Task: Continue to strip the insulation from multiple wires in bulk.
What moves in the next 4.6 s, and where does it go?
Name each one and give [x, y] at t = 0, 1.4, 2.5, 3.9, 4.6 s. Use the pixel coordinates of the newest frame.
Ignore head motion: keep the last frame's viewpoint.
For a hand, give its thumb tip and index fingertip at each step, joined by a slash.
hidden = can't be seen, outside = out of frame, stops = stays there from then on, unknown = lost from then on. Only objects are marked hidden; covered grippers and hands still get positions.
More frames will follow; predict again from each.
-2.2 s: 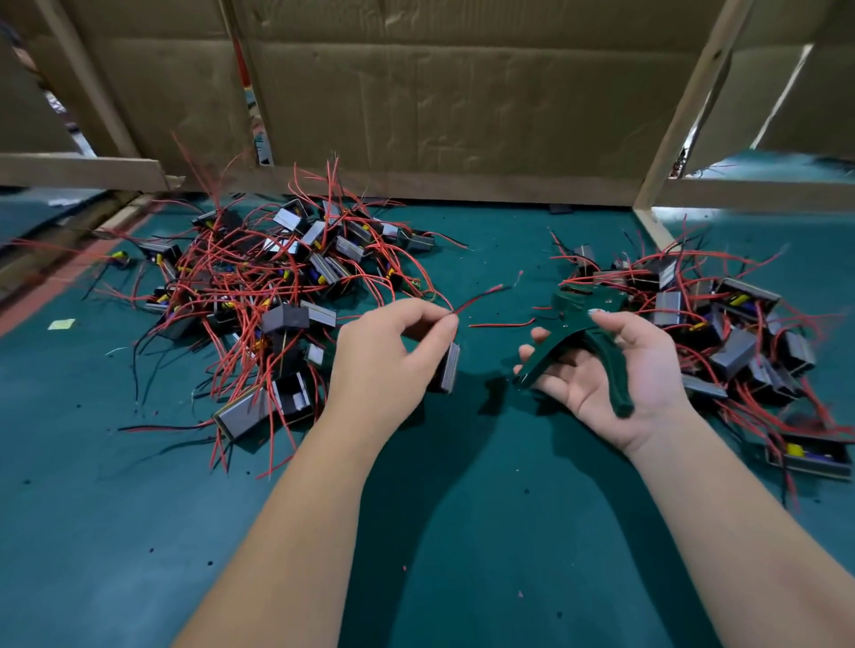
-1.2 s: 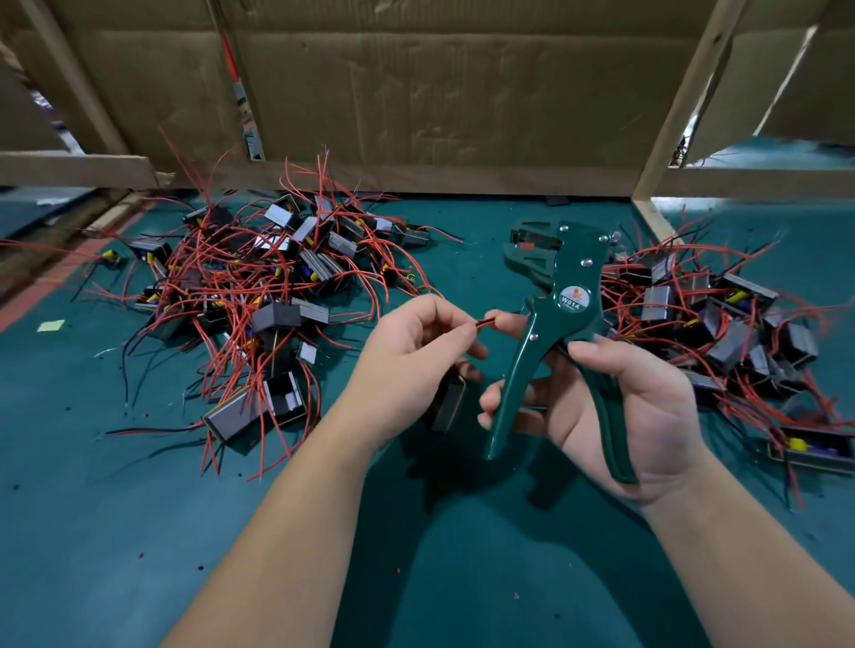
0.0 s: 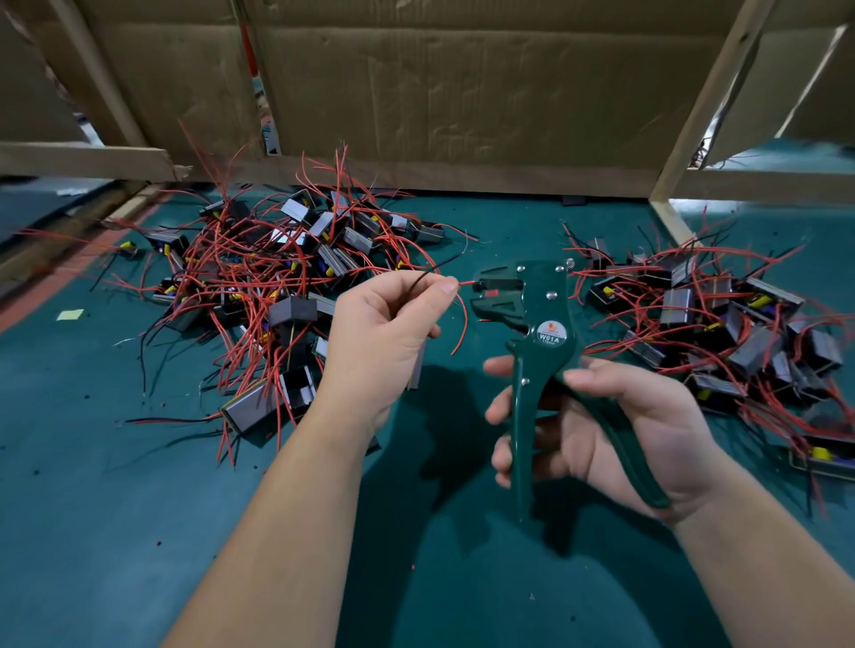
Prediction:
green wire stripper: [548, 350] [547, 351] [545, 361] [631, 311] [600, 344]
black module with red wires: [293, 311] [293, 311] [293, 311] [293, 311] [317, 308]
left hand: [448, 285]/[452, 288] [438, 269]/[442, 298] [458, 277]/[462, 287] [428, 310]/[432, 278] [303, 320]/[290, 272]
right hand: [566, 391]/[477, 376] [551, 395]/[482, 379] [542, 401]/[478, 397] [585, 339]/[600, 327] [593, 350]/[568, 346]

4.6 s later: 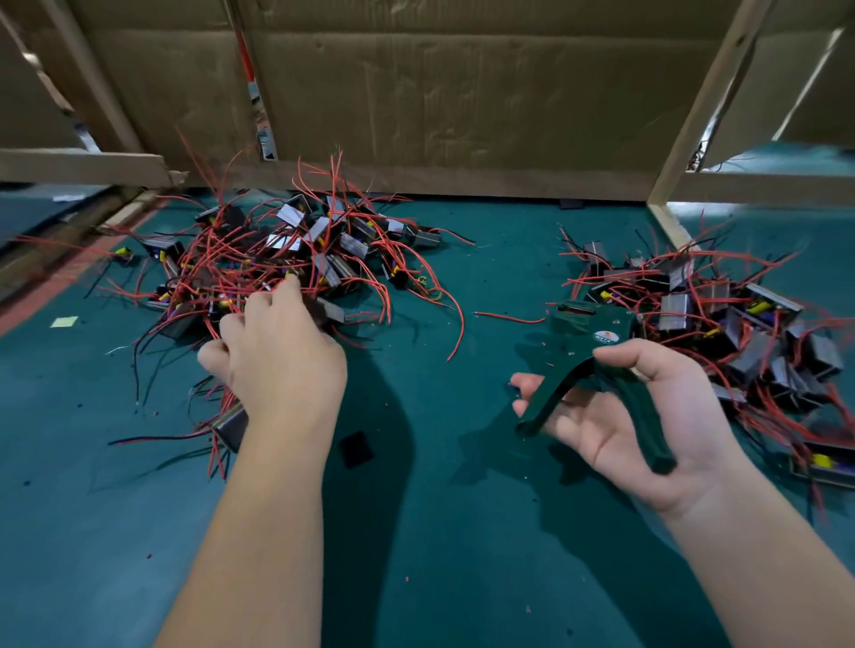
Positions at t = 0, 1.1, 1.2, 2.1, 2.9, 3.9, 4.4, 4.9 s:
green wire stripper: [597, 350] [566, 340] [554, 344] [576, 340] [590, 332] [627, 315] [536, 370] [540, 367]
black module with red wires: [311, 314] [482, 332] [468, 329] hidden hidden [414, 388] hidden hidden
left hand: [298, 326]/[284, 277] [483, 306]/[473, 316] [471, 299]/[468, 299] [451, 287]/[467, 305] [492, 333]/[489, 339] [458, 308]/[453, 297] [440, 300]/[448, 296] [445, 303]/[454, 295]
right hand: [590, 357]/[565, 352] [591, 370]/[472, 335] [581, 382]/[466, 345] [609, 365]/[493, 340] [580, 374]/[512, 325] [610, 356]/[547, 298] [550, 412]/[469, 404] [560, 404]/[482, 402]

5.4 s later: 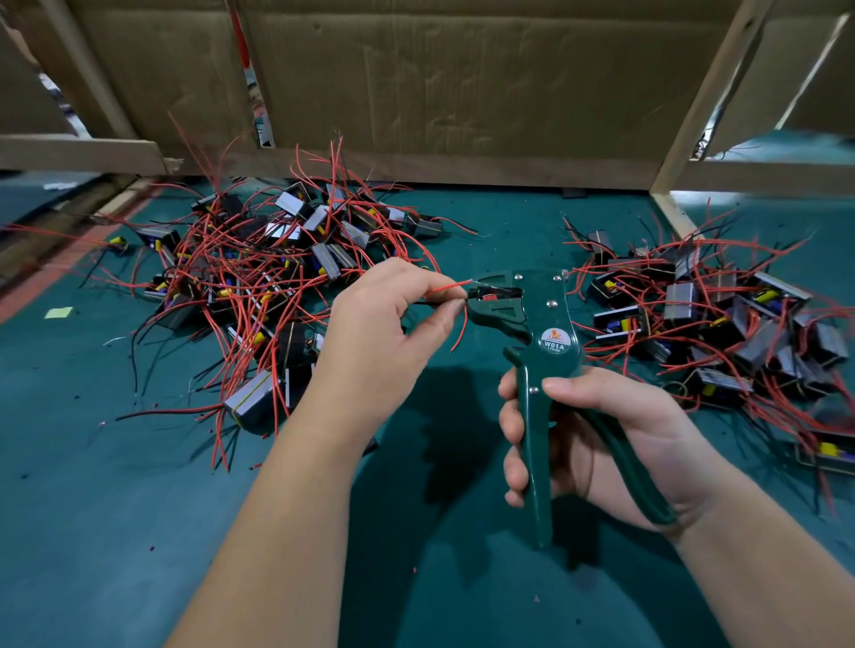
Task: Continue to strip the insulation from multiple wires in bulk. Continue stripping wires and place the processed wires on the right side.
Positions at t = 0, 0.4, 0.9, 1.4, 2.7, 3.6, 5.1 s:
green wire stripper: [552, 358] [554, 363] [552, 353] [547, 362] [633, 303] [624, 310] [559, 348]
black module with red wires: hidden hidden hidden hidden [572, 270] hidden [673, 267]
left hand: [448, 300]/[461, 292] [442, 273]/[465, 313] [441, 281]/[435, 329] [451, 285]/[433, 328] [424, 252]/[478, 261] [405, 265]/[419, 241] [455, 285]/[464, 294]
right hand: [547, 401]/[495, 395] [537, 357]/[504, 397] [557, 388]/[489, 384] [556, 400]/[484, 402] [594, 351]/[554, 292] [594, 346]/[565, 304] [586, 348]/[475, 367]

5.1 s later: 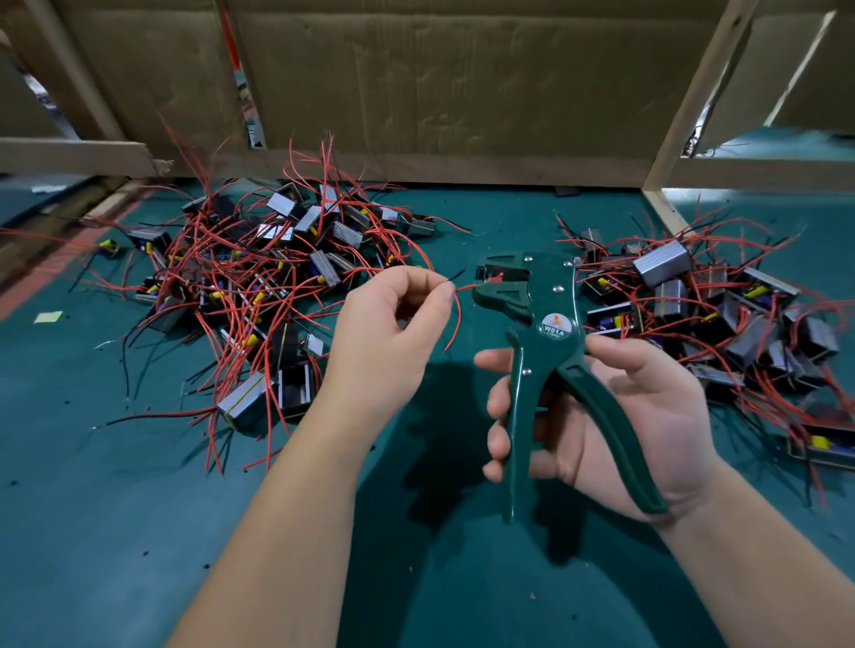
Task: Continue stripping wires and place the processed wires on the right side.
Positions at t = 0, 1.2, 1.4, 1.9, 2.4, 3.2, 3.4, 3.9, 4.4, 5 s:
green wire stripper: [550, 345] [560, 352] [555, 342] [533, 363] [538, 364] [535, 352] [568, 326] [623, 304] [632, 306] [542, 339]
black module with red wires: hidden hidden hidden hidden hidden [461, 343] [475, 326] hidden hidden hidden
left hand: [447, 283]/[456, 293] [456, 275]/[460, 310] [457, 287]/[453, 317] [441, 271]/[430, 306] [446, 275]/[434, 306] [438, 261]/[462, 265] [444, 273]/[472, 272] [369, 330]/[387, 292] [324, 345]/[321, 283] [385, 283]/[354, 212]
right hand: [577, 344]/[468, 366] [560, 317]/[515, 398] [565, 322]/[498, 363] [527, 397]/[467, 399] [535, 350]/[479, 403] [564, 316]/[457, 344] [602, 295]/[494, 306] [590, 308]/[580, 290] [596, 327]/[585, 314] [539, 357]/[497, 343]

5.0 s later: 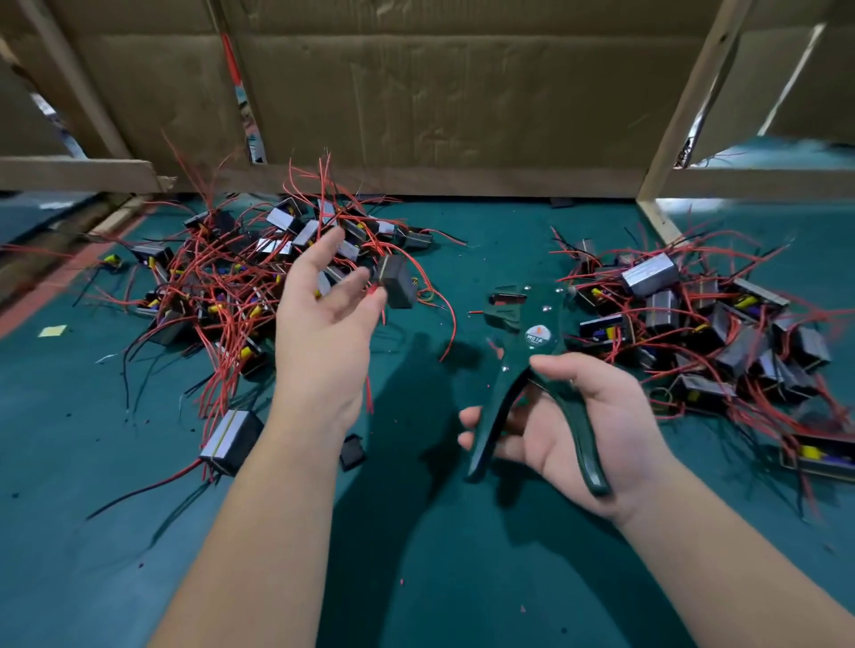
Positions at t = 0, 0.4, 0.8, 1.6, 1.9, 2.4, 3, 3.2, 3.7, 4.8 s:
green wire stripper: [532, 351] [575, 329] [556, 336] [534, 352] [529, 359] [526, 372] [562, 344] [527, 367] [521, 374] [591, 327]
black module with red wires: [397, 279] [445, 276] [489, 362] [434, 368] [406, 378] [406, 380] [413, 370] [416, 370] [417, 372] hidden
left hand: [379, 296]/[348, 229] [417, 303]/[400, 231] [460, 332]/[450, 331] [420, 278]/[438, 293] [439, 288]/[444, 311] [434, 301]/[426, 331] [408, 268]/[418, 332] [428, 291]/[409, 345] [423, 298]/[397, 347] [366, 278]/[347, 263]
right hand: [527, 369]/[488, 355] [595, 323]/[513, 299] [597, 357]/[481, 317] [528, 387]/[468, 331] [552, 374]/[444, 373] [521, 364]/[472, 410] [568, 348]/[500, 356] [548, 379]/[465, 396] [519, 383]/[469, 408] [554, 349]/[549, 337]

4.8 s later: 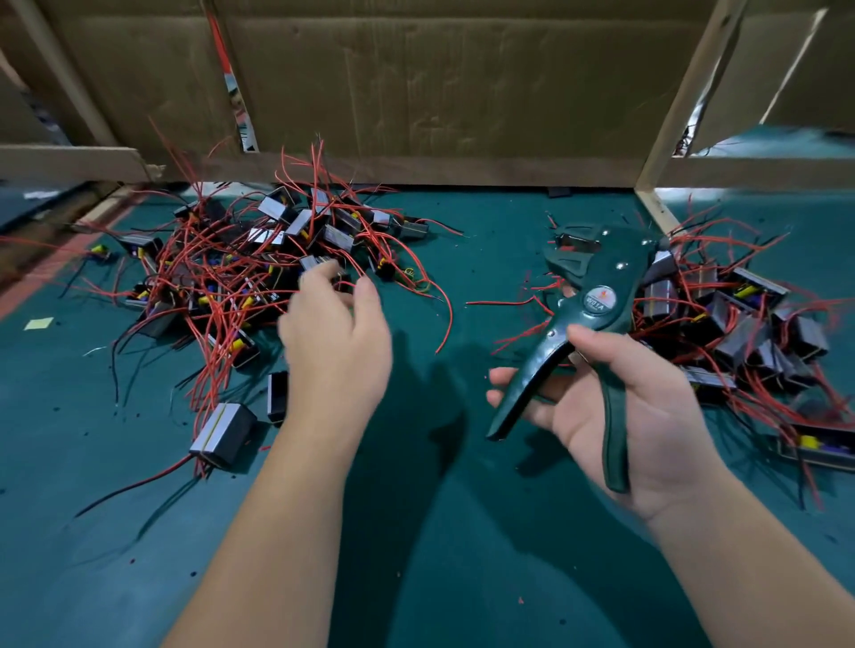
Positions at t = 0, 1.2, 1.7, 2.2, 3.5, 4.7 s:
green wire stripper: [590, 317] [546, 343] [560, 332] [560, 332] [557, 330] [578, 320]
open black module casing: [278, 397] hidden [405, 271] [271, 388] stops
black modules with tangled red wires: hidden hidden hidden hidden [294, 218] [517, 325]
left hand: [360, 268]/[340, 253] [308, 318]/[291, 239] [390, 276]/[377, 228] [353, 316]/[334, 256] [240, 236]/[242, 244] [477, 351]/[507, 326]
right hand: [553, 340]/[548, 327] [550, 372]/[501, 385] [592, 359]/[479, 309] [588, 353]/[488, 304] [592, 356]/[492, 308] [609, 362]/[497, 286]

